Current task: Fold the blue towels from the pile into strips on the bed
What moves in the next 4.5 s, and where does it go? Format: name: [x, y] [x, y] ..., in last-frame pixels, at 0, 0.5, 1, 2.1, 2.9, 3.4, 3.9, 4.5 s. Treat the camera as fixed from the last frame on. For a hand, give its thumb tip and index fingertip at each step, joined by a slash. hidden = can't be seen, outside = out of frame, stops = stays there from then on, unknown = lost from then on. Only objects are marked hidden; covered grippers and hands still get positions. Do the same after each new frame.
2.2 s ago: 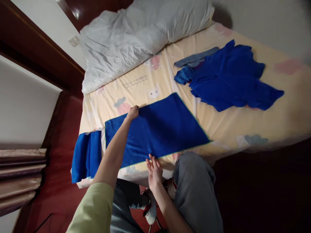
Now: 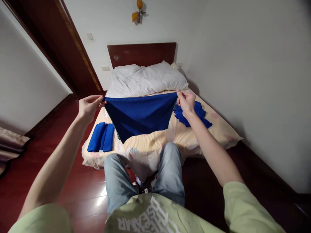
blue towel: [141, 115] [136, 130] [140, 136] [142, 131] [142, 133] [142, 133] [143, 135] [143, 136]
left hand: [105, 97]/[103, 97] [94, 124]/[94, 122] [109, 121]/[106, 122] [125, 143]/[124, 144] [123, 146]/[122, 145] [123, 144]/[123, 145] [127, 122]/[128, 122] [129, 121]/[129, 122]
right hand: [176, 87]/[178, 97] [172, 107]/[177, 113] [165, 110]/[170, 114] [159, 139]/[162, 141] [163, 145]/[164, 145] [157, 140]/[163, 142] [157, 126]/[158, 128] [157, 124]/[158, 125]

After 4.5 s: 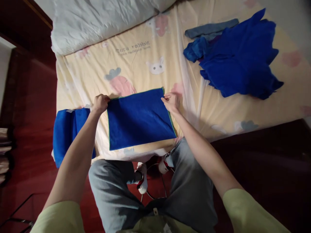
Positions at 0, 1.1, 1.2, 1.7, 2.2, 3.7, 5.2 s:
blue towel: [139, 120] [138, 120] [138, 120] [138, 120] [138, 120] [135, 130] [136, 127]
left hand: [109, 99]/[110, 101] [131, 124]/[130, 114] [132, 137]/[132, 125] [110, 156]/[114, 147] [112, 150]/[117, 143] [102, 155]/[105, 150] [106, 148]/[108, 146]
right hand: [161, 98]/[163, 97] [148, 118]/[144, 108] [148, 125]/[144, 115] [171, 143]/[165, 134] [174, 138]/[165, 131] [171, 137]/[173, 138] [170, 133]/[169, 132]

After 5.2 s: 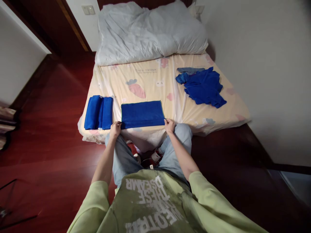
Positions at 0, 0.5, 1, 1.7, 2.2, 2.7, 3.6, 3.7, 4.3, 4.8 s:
left hand: [121, 123]/[122, 123] [126, 127]/[127, 125] [123, 129]/[127, 122] [121, 133]/[126, 127] [120, 127]/[122, 125] [119, 125]/[120, 124] [121, 126]/[122, 124] [121, 126]/[122, 124] [126, 132]/[128, 125] [121, 133]/[126, 126]
right hand: [165, 119]/[164, 120] [165, 119]/[164, 117] [164, 125]/[159, 121] [167, 126]/[161, 124] [164, 120]/[164, 119] [164, 119]/[166, 122] [162, 119]/[165, 121] [162, 119]/[164, 121] [160, 126]/[156, 123] [164, 125]/[158, 122]

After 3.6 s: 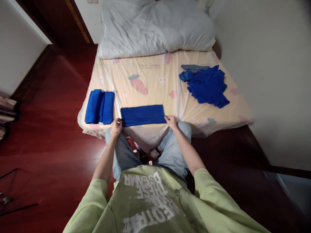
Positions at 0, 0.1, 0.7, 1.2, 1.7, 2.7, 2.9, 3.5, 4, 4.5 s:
left hand: [122, 121]/[122, 120] [122, 121]/[122, 120] [127, 127]/[128, 121] [121, 128]/[127, 122] [120, 124]/[123, 121] [121, 122]/[121, 119] [123, 123]/[126, 120] [122, 125]/[126, 119] [120, 118]/[121, 115] [120, 113]/[121, 110]
right hand: [164, 116]/[165, 119] [163, 116]/[165, 119] [161, 124]/[157, 120] [164, 122]/[159, 120] [163, 119]/[162, 118] [163, 117]/[163, 115] [163, 120]/[158, 118] [165, 120]/[160, 116] [163, 113]/[162, 112] [162, 110]/[162, 110]

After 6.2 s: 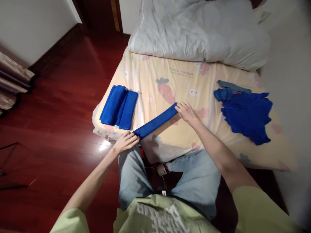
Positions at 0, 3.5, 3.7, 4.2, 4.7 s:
blue towel: [156, 122] [123, 109] stops
blue towel: [247, 115] [252, 111] [270, 109] [163, 165] [164, 189]
left hand: [133, 139]/[139, 139] [140, 189]/[137, 185] [141, 189]/[137, 185] [161, 177]/[155, 165] [163, 190]/[169, 181]
right hand: [178, 109]/[174, 110] [267, 126]/[265, 124] [289, 120]/[276, 120] [169, 177]/[165, 175] [183, 202]/[179, 200]

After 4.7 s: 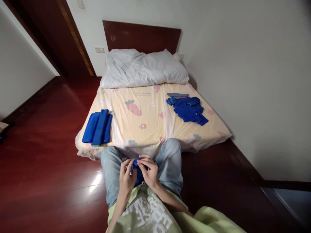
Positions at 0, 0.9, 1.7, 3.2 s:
blue towel: [138, 172] [128, 157] [125, 160] [109, 168]
left hand: [133, 168]/[135, 160] [128, 143]/[128, 143] [117, 153]/[118, 153] [99, 163]/[92, 168]
right hand: [139, 163]/[136, 162] [140, 157]/[139, 157] [134, 160]/[136, 160] [129, 171]/[122, 163]

